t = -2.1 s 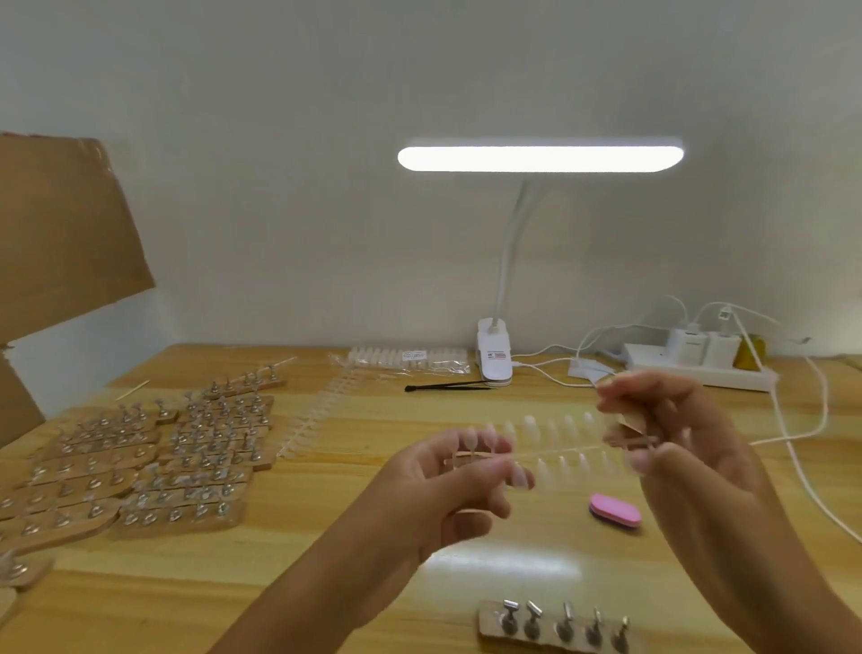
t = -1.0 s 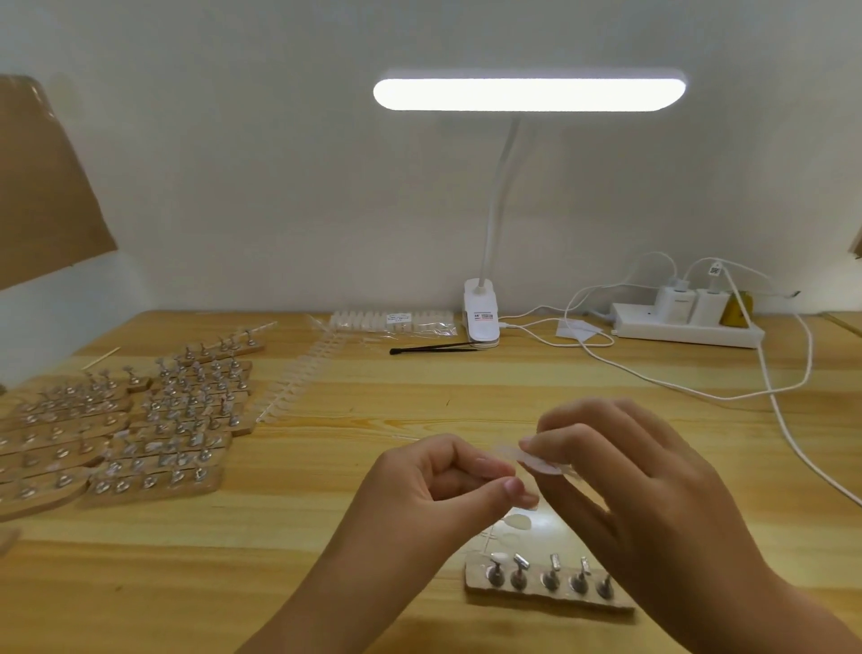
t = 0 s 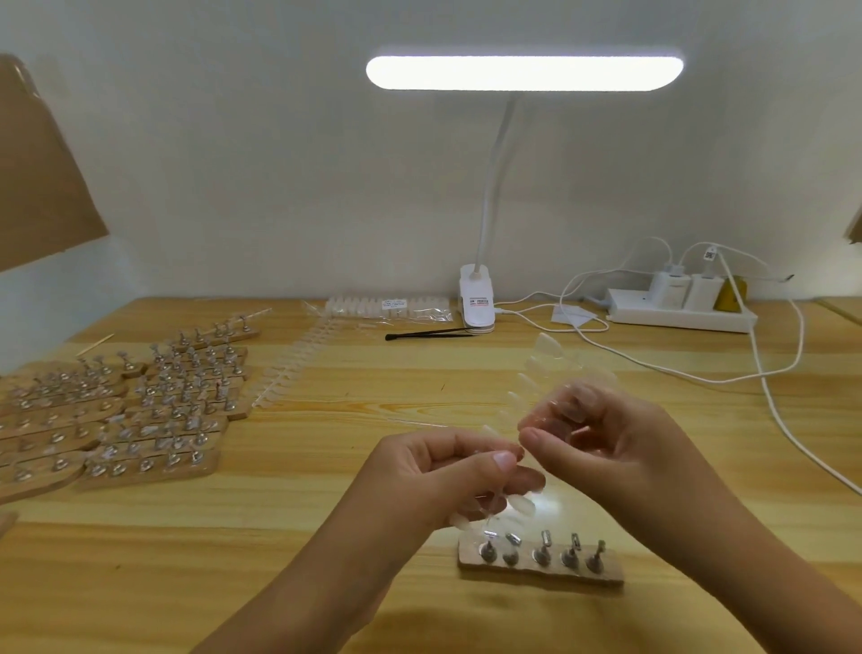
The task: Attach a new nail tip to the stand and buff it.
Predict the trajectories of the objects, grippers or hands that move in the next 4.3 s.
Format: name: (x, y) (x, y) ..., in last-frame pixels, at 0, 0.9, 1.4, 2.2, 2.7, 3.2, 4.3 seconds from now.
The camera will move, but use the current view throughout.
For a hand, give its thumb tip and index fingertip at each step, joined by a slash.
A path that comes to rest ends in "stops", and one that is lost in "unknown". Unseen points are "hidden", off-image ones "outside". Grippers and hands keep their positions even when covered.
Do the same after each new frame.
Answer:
clear strip of nail tips: (539, 411) (523, 402) (520, 382) (489, 461) (509, 467) (496, 441) (485, 445)
short clear nail tip strip section: hidden (533, 482) (433, 438) (324, 389) stops
clear nail tip: hidden hidden hidden hidden hidden (545, 453) (599, 542)
left hand: (513, 459)/(532, 447) (500, 457)/(513, 449) (423, 378)/(422, 345) (508, 463)/(501, 459) (535, 474)/(523, 470) (514, 455)/(519, 454) (499, 449)/(513, 447)
right hand: (521, 442)/(524, 448) (534, 413)/(540, 444) (543, 429)/(517, 431) (536, 469)/(537, 468) (551, 467)/(551, 457) (554, 468)/(538, 447) (599, 573)/(599, 560)

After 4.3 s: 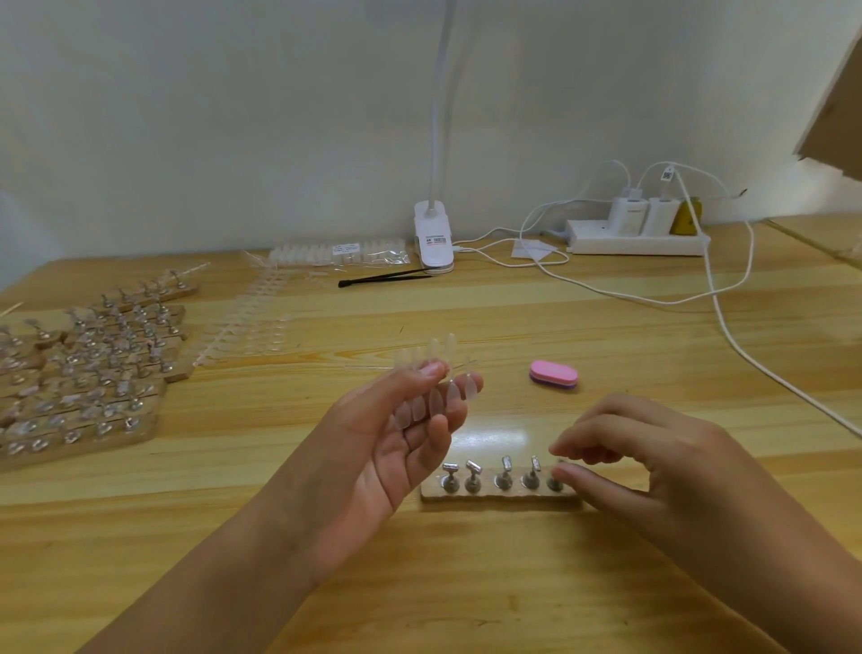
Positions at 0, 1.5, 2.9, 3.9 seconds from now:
clear strip of nail tips: (435, 373) (481, 415) (430, 366) (480, 432)
clear nail tip: hidden (520, 388) (532, 459) (541, 463)
left hand: (450, 376)/(465, 374) (515, 436)/(519, 406) (447, 390)/(483, 356) (524, 454)/(526, 438)
right hand: (558, 490)/(558, 478) (508, 412)/(518, 385) (528, 478)/(541, 473) (577, 414)/(544, 390)

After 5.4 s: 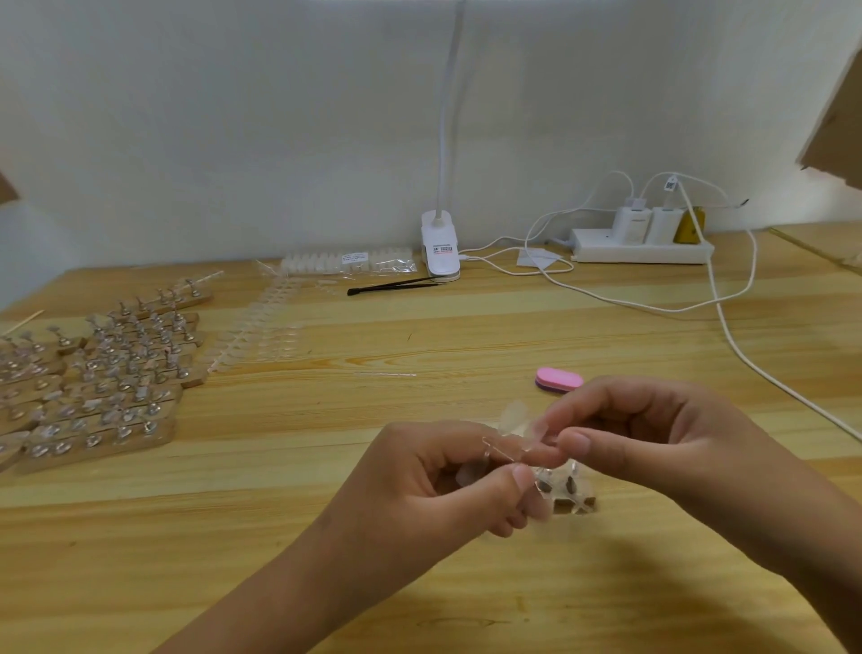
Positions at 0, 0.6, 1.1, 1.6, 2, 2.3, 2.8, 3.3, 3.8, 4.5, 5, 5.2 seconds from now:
clear strip of nail tips: (525, 465) (422, 357) (433, 364) (439, 369) (536, 466) (534, 469) (556, 492) (535, 468) (472, 395) (440, 388) (399, 363) (403, 368)
clear nail tip: (541, 433) (522, 466) (520, 466) (519, 472) hidden hidden hidden hidden (516, 470) stops
clear nail tip: hidden hidden hidden hidden hidden hidden (562, 419) (569, 401) (521, 382) (500, 404) (487, 469) (486, 471)
left hand: (525, 468)/(560, 463) (412, 355)/(452, 349) (420, 360)/(462, 356) (425, 365)/(467, 362) (532, 465)/(559, 447) (541, 470)/(564, 478) (550, 496)/(569, 478) (519, 437)/(570, 465) (456, 372)/(499, 391) (436, 370)/(464, 385) (400, 349)/(417, 352) (410, 356)/(425, 357)
right hand: (570, 461)/(537, 434) (525, 477)/(534, 466) (529, 472)/(539, 468) (519, 482)/(531, 479) (585, 416)/(556, 395) (543, 444)/(542, 423) (576, 443)/(565, 440) (584, 419)/(575, 411) (541, 397)/(518, 367) (512, 419)/(490, 396) (497, 474)/(483, 459) (498, 476)/(478, 467)

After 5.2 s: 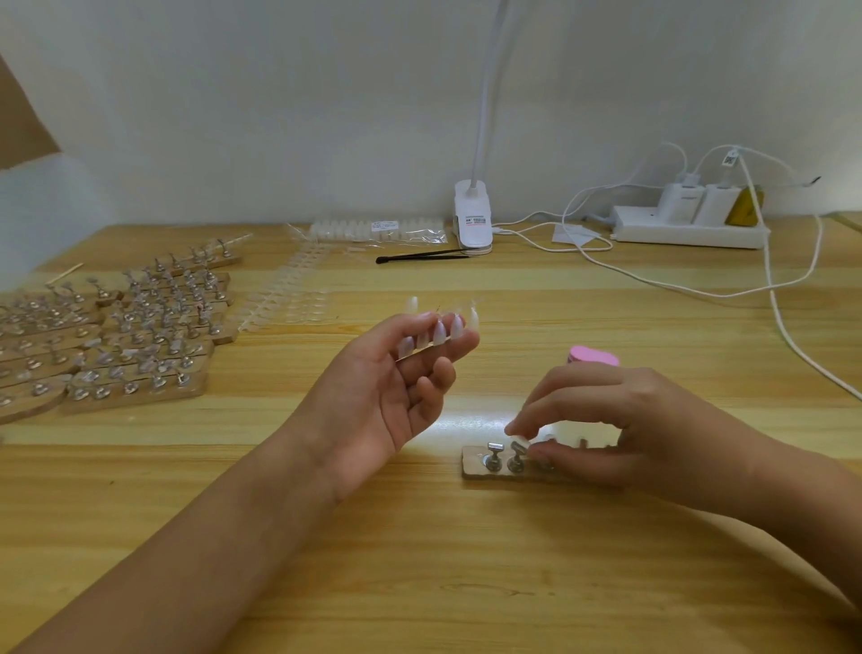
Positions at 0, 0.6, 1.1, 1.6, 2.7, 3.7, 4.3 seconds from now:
clear strip of nail tips: (439, 333) (437, 330) (448, 330) (558, 414) hidden hidden (391, 366)
clear nail tip: hidden hidden hidden hidden (611, 295) (530, 376) (509, 407)
left hand: (446, 320)/(462, 323) (441, 317)/(463, 320) (447, 320)/(479, 324) (536, 402)/(574, 421) (472, 343)/(466, 361) (485, 417)/(504, 405) (507, 466)/(495, 444)
right hand: (532, 448)/(509, 439) (525, 452)/(504, 441) (526, 462)/(497, 441) (554, 364)/(535, 335) (636, 313)/(622, 286) (546, 395)/(524, 362) (521, 424)/(502, 403)

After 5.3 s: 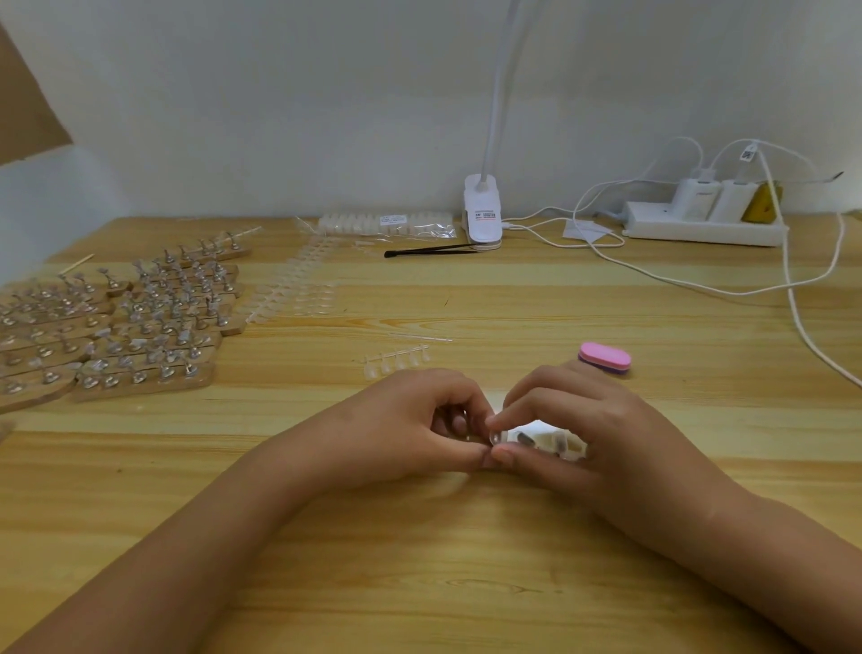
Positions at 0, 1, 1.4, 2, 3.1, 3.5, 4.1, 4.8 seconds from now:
cardboard base with metal nail stands: (539, 452) (567, 483) (582, 517) (565, 489) stops
small metal nail stand: (493, 445) (561, 405) (565, 431) (536, 355) (542, 358) (550, 365) (547, 363) (482, 323)
pink and purple nail buffer: (605, 357) (606, 356) (631, 296) (593, 338) (582, 345) (583, 351) (590, 344) (637, 362)
clear nail tip: hidden (576, 504) (599, 555) hidden hidden (611, 554) stops
clear nail tip: hidden (575, 475) (596, 520) hidden (596, 521) stops
clear nail tip: hidden (567, 440) (577, 479) stops
clear nail tip: hidden (563, 416) (569, 450) stops
clear nail tip: (494, 438) (561, 398) (566, 424) (535, 352) (541, 357) (547, 362) hidden hidden
left hand: (502, 458)/(505, 436) (549, 420)/(569, 386) (567, 444)/(566, 429) (550, 376)/(537, 364) (539, 375)/(543, 369) (545, 381)/(555, 380) (548, 374)/(554, 378) (480, 327)/(490, 328)
right hand: (500, 450)/(492, 436) (601, 373)/(592, 330) (646, 302)/(610, 271) (586, 346)/(595, 318) (573, 369)/(576, 319) (586, 369)/(570, 342) (581, 366)/(567, 337) (608, 368)/(594, 344)

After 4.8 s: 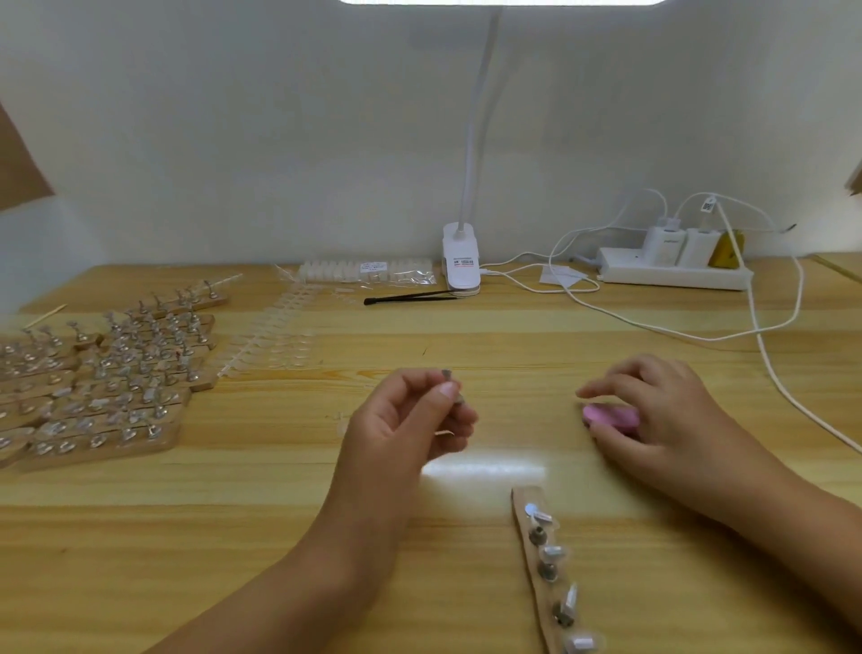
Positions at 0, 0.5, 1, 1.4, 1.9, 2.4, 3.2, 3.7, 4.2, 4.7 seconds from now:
small metal nail stand: (450, 386) (438, 368) (443, 377) (373, 358) (386, 361) (435, 367) (508, 421) (508, 419) (513, 420) (507, 440)
left hand: (450, 388)/(461, 387) (436, 378)/(454, 370) (441, 377)/(457, 373) (373, 356)/(388, 356) (387, 362)/(406, 358) (432, 370)/(447, 363) (502, 426)/(514, 423) (505, 426)/(516, 419) (515, 432)/(524, 420) (513, 430)/(527, 424)
right hand: (585, 420)/(570, 395) (466, 334)/(467, 320) (493, 363)/(489, 368) (483, 401)/(466, 400) (470, 476)/(457, 480) (492, 418)/(479, 395) (516, 418)/(519, 352) (513, 420)/(508, 397) (518, 414)/(481, 439) (504, 433)/(494, 447)

